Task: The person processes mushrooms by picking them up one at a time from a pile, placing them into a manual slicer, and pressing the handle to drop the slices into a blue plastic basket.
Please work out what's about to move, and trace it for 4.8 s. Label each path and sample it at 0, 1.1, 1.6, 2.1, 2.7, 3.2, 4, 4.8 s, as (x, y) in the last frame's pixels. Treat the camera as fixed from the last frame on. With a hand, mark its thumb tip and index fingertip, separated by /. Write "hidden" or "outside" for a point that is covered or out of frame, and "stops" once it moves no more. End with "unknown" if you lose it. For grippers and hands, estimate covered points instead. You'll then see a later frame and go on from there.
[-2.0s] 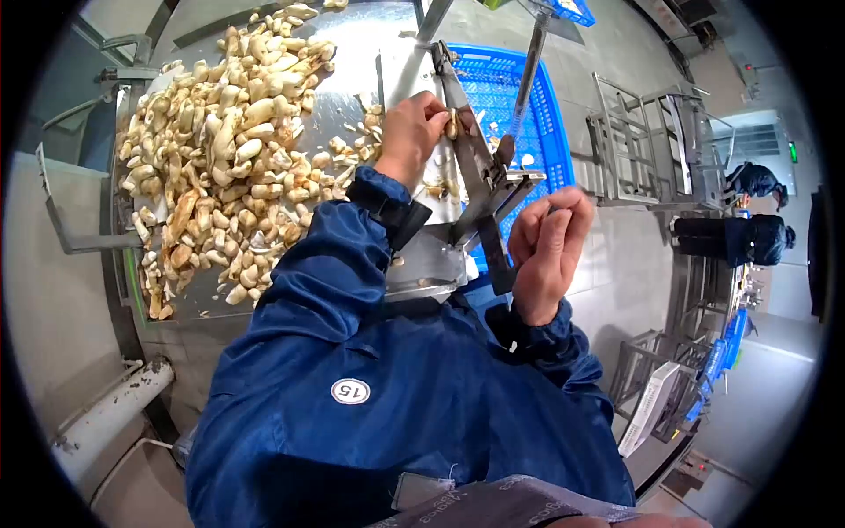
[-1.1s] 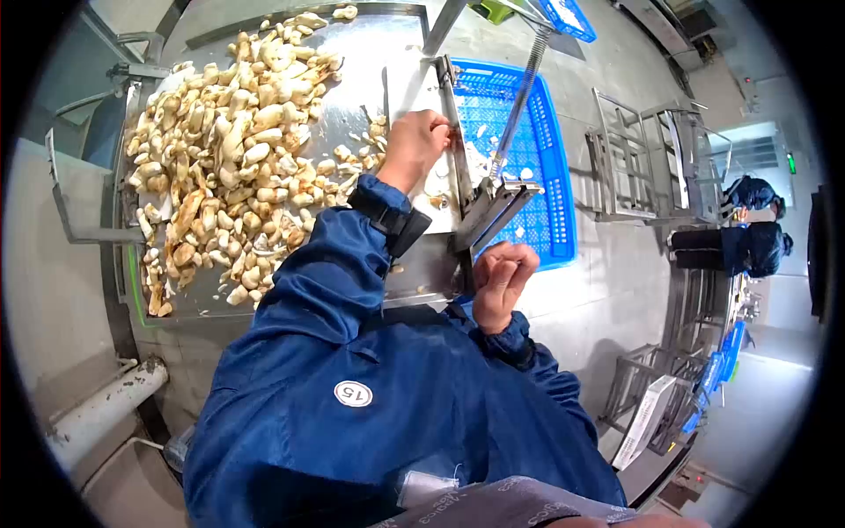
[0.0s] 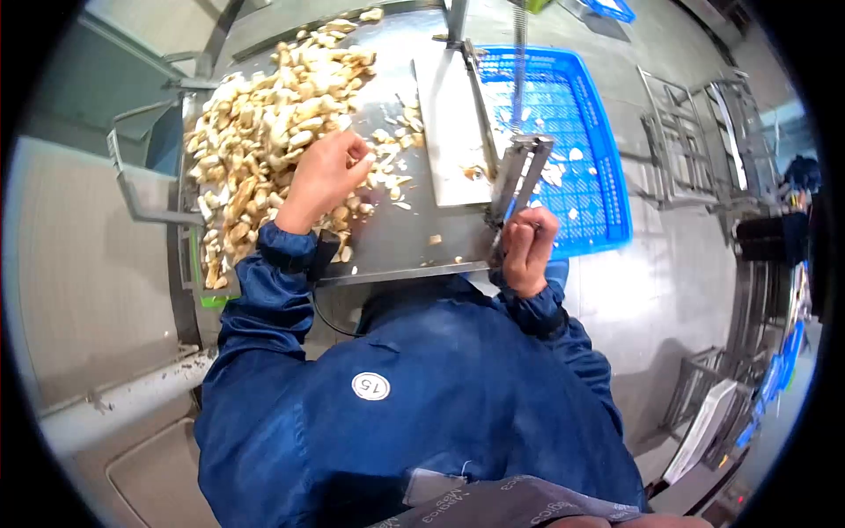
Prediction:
metal slicer lever with blade: (512, 178) (495, 154) (496, 151) (515, 168) (513, 173) (512, 175) (495, 157) (503, 178)
small pale mushroom: (362, 156) (479, 113) (480, 111) hidden hidden hidden hidden hidden
small pale mushroom: hidden hidden hidden hidden (364, 144) (463, 98) (480, 112) hidden
left hand: (369, 160)/(359, 154) (477, 109)/(474, 107) (477, 108)/(474, 106) (487, 96)/(486, 85) (364, 148)/(362, 140) (476, 100)/(463, 94) (476, 108)/(473, 107) (474, 103)/(474, 113)
right hand: (517, 225)/(519, 217) (547, 188)/(542, 188) (549, 178)/(545, 172) (521, 225)/(521, 221) (520, 223)/(522, 215) (518, 224)/(522, 216) (541, 191)/(538, 186) (526, 225)/(528, 215)

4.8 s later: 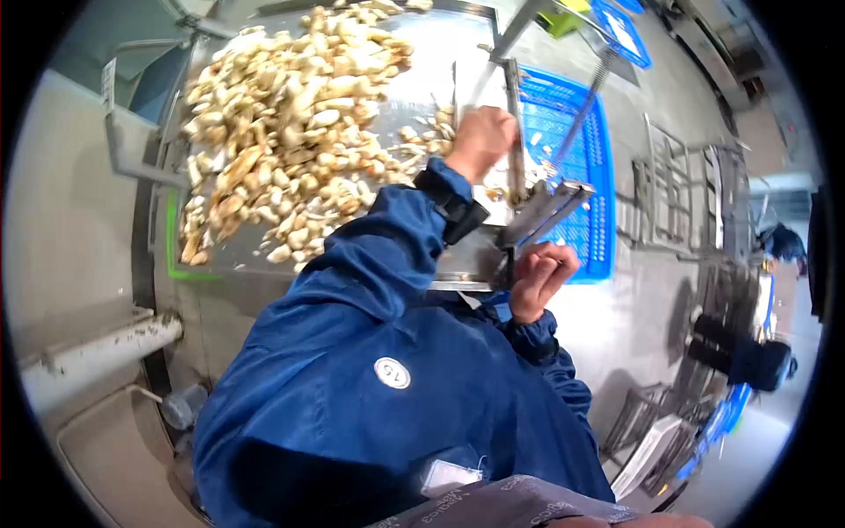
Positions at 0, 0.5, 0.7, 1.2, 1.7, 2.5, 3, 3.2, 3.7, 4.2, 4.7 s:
metal slicer lever with blade: (535, 211) (541, 212) (542, 211) (544, 210) (546, 193) (555, 201) (552, 204) (551, 204) (547, 210) (553, 196) (543, 203)
small pale mushroom: hidden hidden (385, 168) (513, 126) (512, 131) hidden hidden hidden hidden hidden hidden
small pale mushroom: hidden hidden hidden hidden hidden hidden hidden (413, 181) (507, 123) (514, 132) (514, 135)
left hand: (511, 125)/(507, 135) (376, 172)/(374, 161) (383, 173)/(378, 166) (517, 128)/(506, 121) (511, 129)/(507, 128) (528, 121)/(528, 119) (373, 157)/(371, 150) (413, 186)/(410, 173) (508, 127)/(500, 115) (512, 128)/(505, 127) (511, 127)/(512, 132)
right hand: (549, 261)/(550, 251) (541, 257)/(545, 249) (539, 255)/(543, 248) (536, 256)/(543, 248) (596, 223)/(596, 211) (532, 255)/(545, 247) (531, 256)/(540, 246) (532, 256)/(540, 246) (534, 255)/(542, 247) (589, 227)/(591, 221) (548, 255)/(550, 252)

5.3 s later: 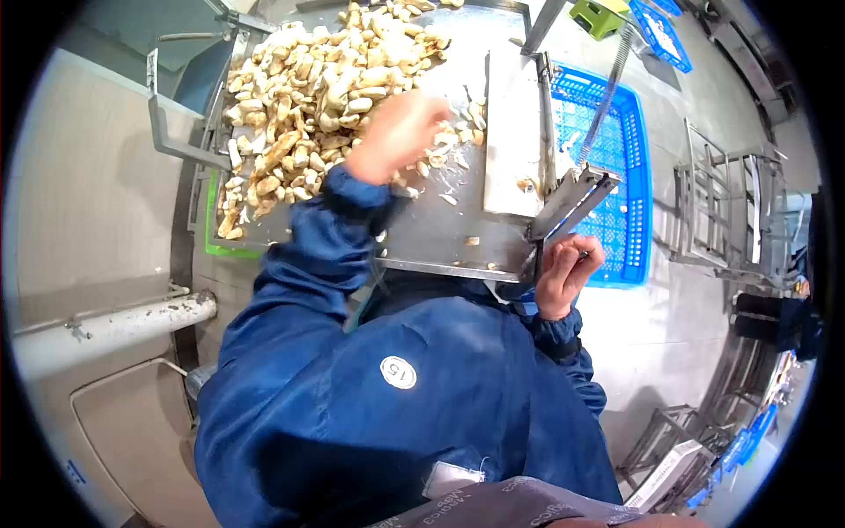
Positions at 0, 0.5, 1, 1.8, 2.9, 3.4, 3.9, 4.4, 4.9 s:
metal slicer lever with blade: (566, 201) (570, 199) (569, 194) (574, 186) (587, 192) (581, 190) (573, 195) stops
small pale mushroom: hidden (492, 108) (541, 125) (546, 129) hidden hidden hidden hidden hidden
left hand: (442, 123)/(442, 118) (506, 120)/(492, 104) (542, 126)/(537, 122) (546, 127)/(543, 124) (552, 127)/(543, 111) (394, 188)/(395, 172) (324, 199)/(323, 189) (412, 188)/(410, 175) (414, 151)/(411, 140)
right hand: (567, 246)/(574, 240) (561, 245)/(568, 240) (578, 236)/(585, 232) (592, 235)/(590, 232) (560, 250)/(571, 241) (552, 251)/(563, 242) (559, 249)/(563, 240) stops

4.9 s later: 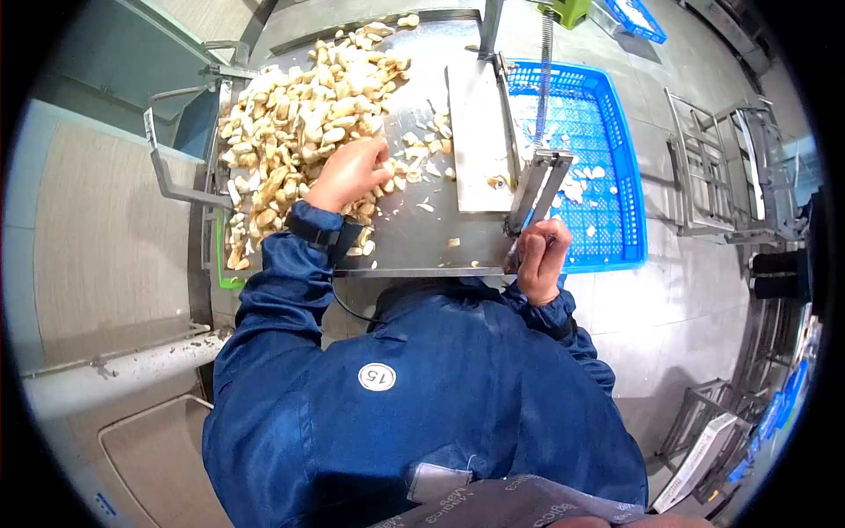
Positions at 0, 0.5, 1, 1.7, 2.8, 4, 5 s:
metal slicer lever with blade: (535, 185) (535, 185) (536, 185) (534, 184) (536, 182) (527, 169) (527, 186)
small pale mushroom: hidden hidden hidden (342, 109) (487, 112) (505, 124) hidden
left hand: (386, 168)/(382, 159) (435, 98)/(430, 87) (412, 128)/(413, 124) (349, 135)/(351, 119) (498, 121)/(490, 111) (504, 122)/(502, 121) (515, 114)/(515, 104)
right hand: (531, 235)/(536, 226) (533, 234)/(538, 223) (532, 234)/(538, 223) (533, 234)/(538, 224) (530, 234)/(537, 224) (552, 211)/(553, 207) (539, 233)/(542, 227)

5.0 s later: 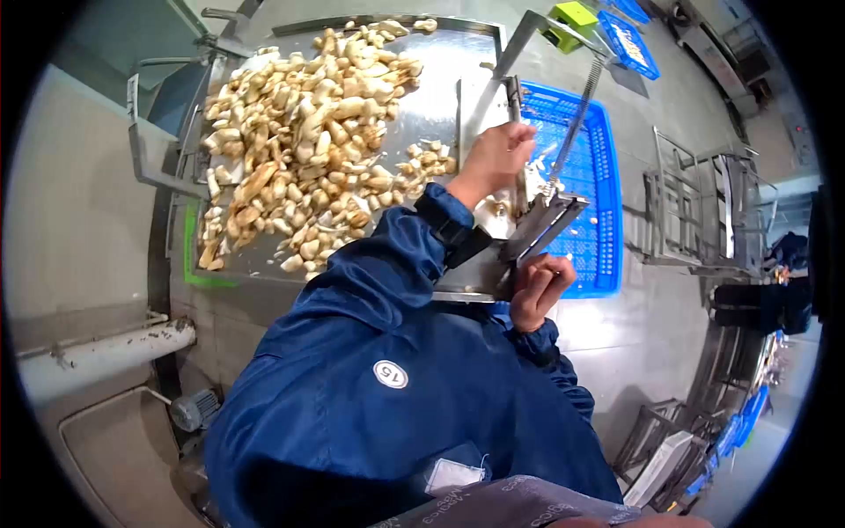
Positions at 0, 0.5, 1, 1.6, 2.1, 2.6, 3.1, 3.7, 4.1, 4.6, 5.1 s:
small pale mushroom: hidden (373, 159) (516, 132) (514, 148) (515, 153) hidden hidden hidden hidden hidden hidden
left hand: (532, 146)/(531, 135) (381, 182)/(369, 177) (516, 144)/(507, 145) (513, 145)/(510, 145) (513, 146)/(509, 147) (521, 137)/(520, 151) (449, 125)/(448, 114) (515, 170)/(511, 152) (509, 186)/(510, 166) (484, 170)/(474, 146) (521, 137)/(517, 128)
right hand: (543, 269)/(547, 263) (535, 268)/(540, 258) (535, 267)/(541, 260) (543, 268)/(544, 265) (578, 244)/(576, 237) (530, 269)/(542, 260) (528, 267)/(541, 257) (534, 266)/(542, 258) stops

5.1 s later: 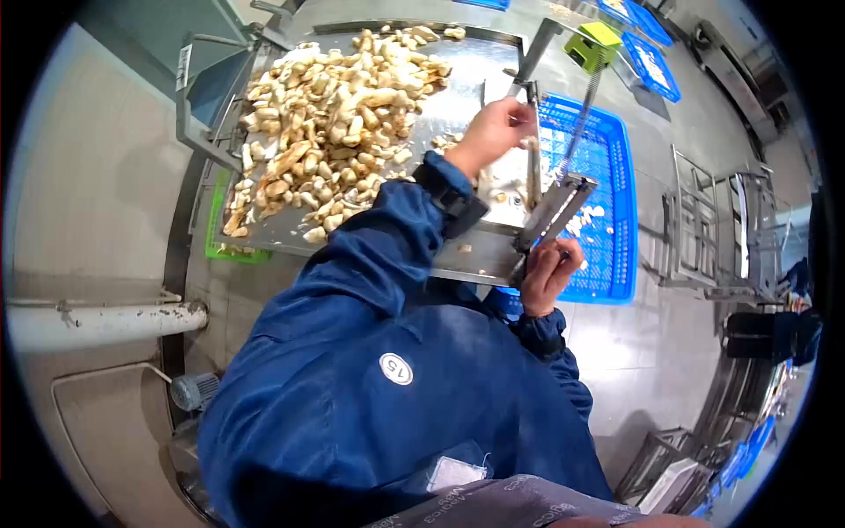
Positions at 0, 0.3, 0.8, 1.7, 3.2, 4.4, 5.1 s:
small pale mushroom: hidden hidden (354, 129) (530, 143) (533, 153) hidden hidden
left hand: (536, 128)/(533, 120) (480, 124)/(474, 113) (354, 140)/(346, 131) (529, 144)/(528, 144) (532, 148)/(532, 147) (316, 149)/(308, 138) (364, 114)/(349, 98)
right hand: (549, 248)/(557, 241) (548, 250)/(557, 241) (548, 251)/(555, 242) (546, 252)/(555, 244) (577, 235)/(570, 231) (548, 252)/(551, 242) (551, 251)/(554, 241)

